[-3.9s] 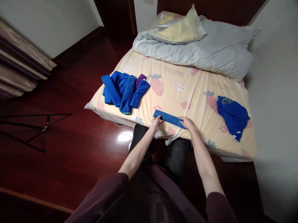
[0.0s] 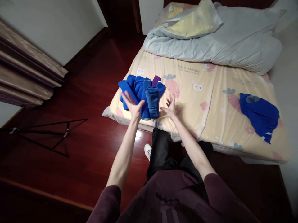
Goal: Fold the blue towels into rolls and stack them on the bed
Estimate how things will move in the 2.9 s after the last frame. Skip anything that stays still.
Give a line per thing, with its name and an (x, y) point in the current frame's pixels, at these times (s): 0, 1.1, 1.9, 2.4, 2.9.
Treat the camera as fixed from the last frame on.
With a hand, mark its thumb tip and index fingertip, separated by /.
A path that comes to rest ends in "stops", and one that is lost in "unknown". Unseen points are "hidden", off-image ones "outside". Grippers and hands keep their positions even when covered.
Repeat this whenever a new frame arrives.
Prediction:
long royal-blue towel: (263, 113) (263, 113) outside outside (209, 170)
left hand: (145, 98)/(131, 90) (190, 168)/(193, 168) (186, 159)/(186, 160) (214, 172)/(216, 170) (212, 191)/(223, 190)

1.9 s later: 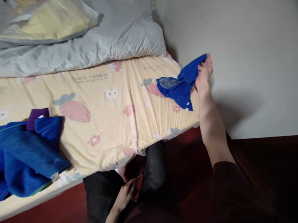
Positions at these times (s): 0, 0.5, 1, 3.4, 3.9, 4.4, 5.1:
long royal-blue towel: (180, 95) (189, 112) hidden (101, 213) (127, 209) (113, 122) (127, 122)
left hand: (135, 182)/(140, 180) outside/(131, 210) unknown

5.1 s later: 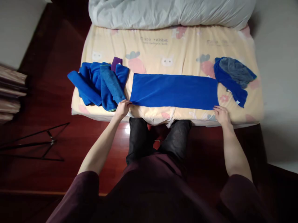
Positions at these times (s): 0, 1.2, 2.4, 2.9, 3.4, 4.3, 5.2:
left hand: (130, 104)/(133, 104) (155, 102)/(154, 94) (155, 102)/(154, 93) (156, 101)/(154, 93) (191, 103)/(192, 96) (145, 100)/(141, 94) (186, 98)/(185, 91)
right hand: (216, 110)/(211, 109) (154, 100)/(150, 95) (200, 101)/(204, 95) (206, 101)/(210, 96) stops

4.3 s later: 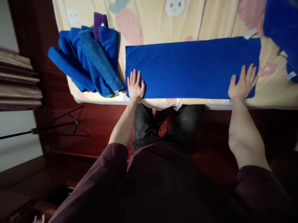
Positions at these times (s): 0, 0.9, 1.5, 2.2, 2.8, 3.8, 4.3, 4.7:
left hand: (144, 81)/(139, 72) (201, 74)/(201, 61) (144, 59)/(139, 48) (143, 86)/(140, 74) stops
right hand: (234, 77)/(244, 65) (234, 77)/(244, 67) (236, 77)/(244, 65) (233, 75)/(242, 65) (162, 72)/(161, 60) (245, 48)/(254, 35) (268, 35)/(280, 28) (235, 73)/(240, 60)

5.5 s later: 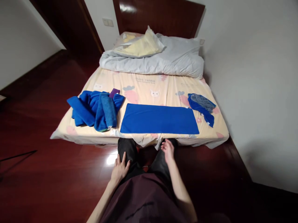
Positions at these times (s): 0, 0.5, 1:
left hand: (126, 165)/(130, 161) (131, 163)/(131, 158) (128, 159)/(126, 152)
right hand: (166, 142)/(165, 141) (162, 137)/(162, 137) (162, 132)/(161, 133)

